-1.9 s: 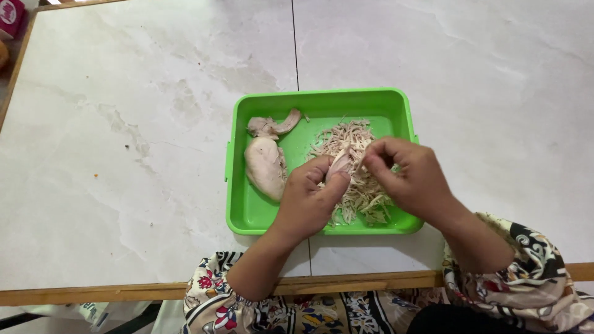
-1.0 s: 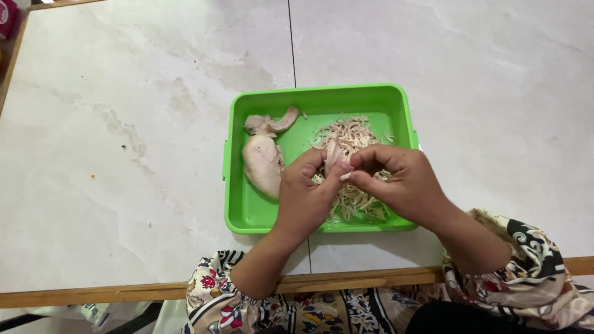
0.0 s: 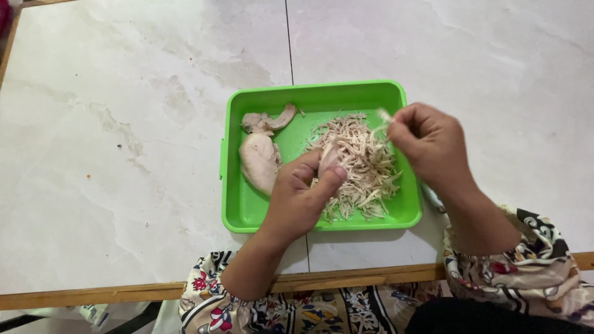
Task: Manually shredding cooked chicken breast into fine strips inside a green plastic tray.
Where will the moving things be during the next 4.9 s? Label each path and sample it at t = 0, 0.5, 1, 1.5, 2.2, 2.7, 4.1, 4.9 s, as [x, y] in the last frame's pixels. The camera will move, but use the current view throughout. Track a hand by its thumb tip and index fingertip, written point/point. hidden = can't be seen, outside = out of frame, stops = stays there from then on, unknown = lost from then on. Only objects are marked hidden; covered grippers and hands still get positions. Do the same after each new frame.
small cooked chicken piece: [329, 158] [333, 152] [349, 159] [359, 155] [349, 157] [380, 150] [355, 152] [354, 162]
left hand: [344, 170]/[341, 185] [347, 162]/[348, 163] [341, 166]/[350, 157] [343, 162]/[349, 157] [350, 167]/[348, 166] [331, 155]/[339, 147] [350, 167]/[347, 164] [339, 162]/[343, 164]
right hand: [391, 126]/[387, 134] [370, 146]/[374, 143] [357, 169]/[354, 170] [367, 156]/[367, 163] [361, 164]/[358, 165] [376, 143]/[380, 145] [354, 167]/[354, 171] [361, 164]/[362, 174]

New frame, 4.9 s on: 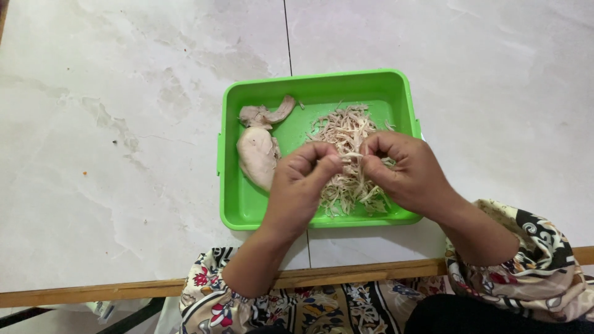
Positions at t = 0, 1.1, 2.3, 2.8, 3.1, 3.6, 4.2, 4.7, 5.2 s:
small cooked chicken piece: [355, 156] [353, 150] [353, 147] [328, 140] [350, 151] [349, 149] [352, 153] [352, 156] [351, 151]
left hand: [338, 156]/[343, 158] [354, 162]/[350, 156] [350, 163]/[351, 160] [344, 159]/[336, 152] [359, 169]/[350, 166] [353, 165]/[349, 160] [355, 166]/[352, 164] [357, 168]/[352, 171] [351, 162]/[351, 161]
right hand: [362, 158]/[363, 168] [357, 161]/[357, 164] [380, 134]/[380, 141] [390, 125]/[379, 130] [357, 163]/[357, 161] [395, 120]/[388, 133] [391, 128]/[384, 139] [355, 167]/[364, 172] [361, 160]/[365, 164]

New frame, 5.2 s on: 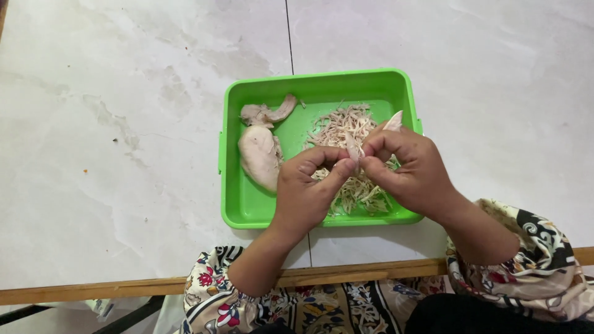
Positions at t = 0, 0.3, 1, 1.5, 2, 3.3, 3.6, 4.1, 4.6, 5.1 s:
small cooked chicken piece: [354, 150] [356, 149] [353, 150] [367, 154] [355, 150] [358, 153] [360, 153] [355, 154] [365, 145] [362, 153]
left hand: [354, 161]/[353, 160] [351, 158]/[349, 160] [354, 158]/[349, 162] [357, 163]/[353, 169] [353, 157]/[349, 164] [359, 162]/[353, 162] [356, 161]/[352, 170] [354, 160]/[348, 169] [353, 159]/[347, 166] [358, 165]/[355, 175]
right hand: [363, 159]/[368, 163] [357, 162]/[362, 163] [359, 162]/[359, 162] [389, 141]/[385, 146] [357, 160]/[362, 164] [361, 159]/[369, 171] [374, 151]/[373, 161] [356, 163]/[361, 167] [368, 154]/[371, 158] [366, 153]/[366, 158]

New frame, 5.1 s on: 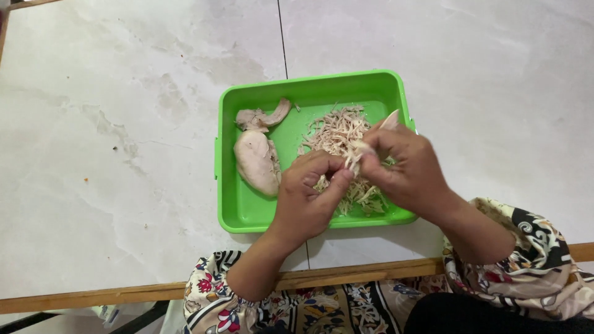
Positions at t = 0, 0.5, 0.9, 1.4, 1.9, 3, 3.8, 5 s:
small cooked chicken piece: [356, 155] [349, 160] [365, 149] [352, 158] hidden [343, 152] [347, 155] [350, 154]
left hand: [353, 168]/[349, 178] [347, 163]/[341, 169] [363, 176]/[358, 182] [344, 159]/[343, 167] [335, 182]/[338, 174] [344, 164]/[344, 164] stops
right hand: [361, 155]/[361, 160] [350, 166]/[357, 169] [370, 144]/[370, 157] [350, 168]/[357, 173] [384, 157]/[361, 145] [364, 145]/[360, 150] [367, 144]/[365, 151] [352, 156]/[352, 160]

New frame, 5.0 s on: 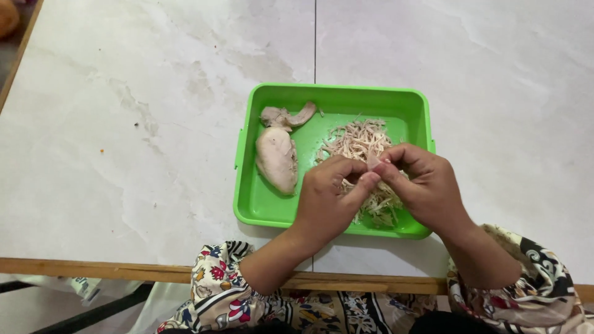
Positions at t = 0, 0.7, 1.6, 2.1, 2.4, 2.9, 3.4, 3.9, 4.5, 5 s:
small cooked chicken piece: [374, 163] [367, 160] [373, 164] [368, 166] [367, 163] [367, 166] [371, 167] [370, 167] [369, 165] [342, 158]
left hand: [370, 174]/[368, 176] [367, 169]/[365, 164] [371, 168]/[367, 172] [369, 168]/[365, 170] [368, 166]/[363, 172] [370, 174]/[366, 178] [369, 170]/[364, 174] [372, 171]/[365, 174] [372, 173]/[367, 171] [343, 161]/[349, 168]
right hand: [375, 166]/[374, 170] [387, 162]/[374, 146] [378, 170]/[375, 163] [403, 137]/[401, 136] [369, 174]/[371, 180] [431, 117]/[428, 125] [367, 179]/[377, 181] [373, 171]/[375, 179] [375, 171]/[375, 180] [405, 142]/[404, 151]

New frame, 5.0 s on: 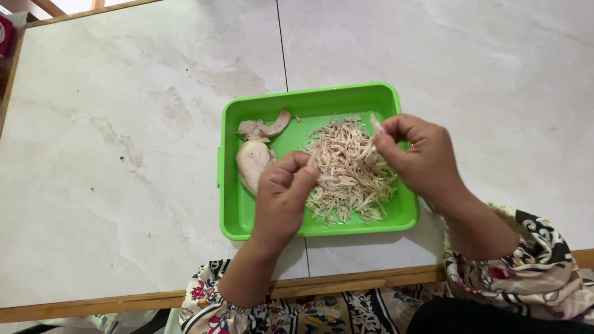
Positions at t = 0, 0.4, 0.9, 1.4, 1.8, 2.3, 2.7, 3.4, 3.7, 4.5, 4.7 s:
curved cooked chicken strip: [279, 123] [279, 123] [279, 123] [273, 130] [298, 150] [336, 163] [321, 157] [335, 164] [320, 156] [342, 163] [344, 166]
left hand: [315, 165]/[323, 171] [322, 181]/[328, 169] [294, 182]/[288, 177] [318, 213]/[311, 208] [304, 168]/[301, 161] [341, 174]/[336, 179] [334, 164]/[330, 166] [346, 174]/[342, 178] [333, 161]/[331, 162] [342, 173]/[337, 181] [347, 176]/[339, 188]
right hand: [376, 137]/[377, 146] [366, 157]/[356, 140] [365, 170]/[341, 167] [281, 134]/[283, 132] [318, 167]/[314, 160] [345, 170]/[348, 178] [366, 152]/[355, 140] [362, 157]/[360, 165] [352, 166]/[346, 162] [347, 176]/[350, 182] [348, 174]/[350, 185]

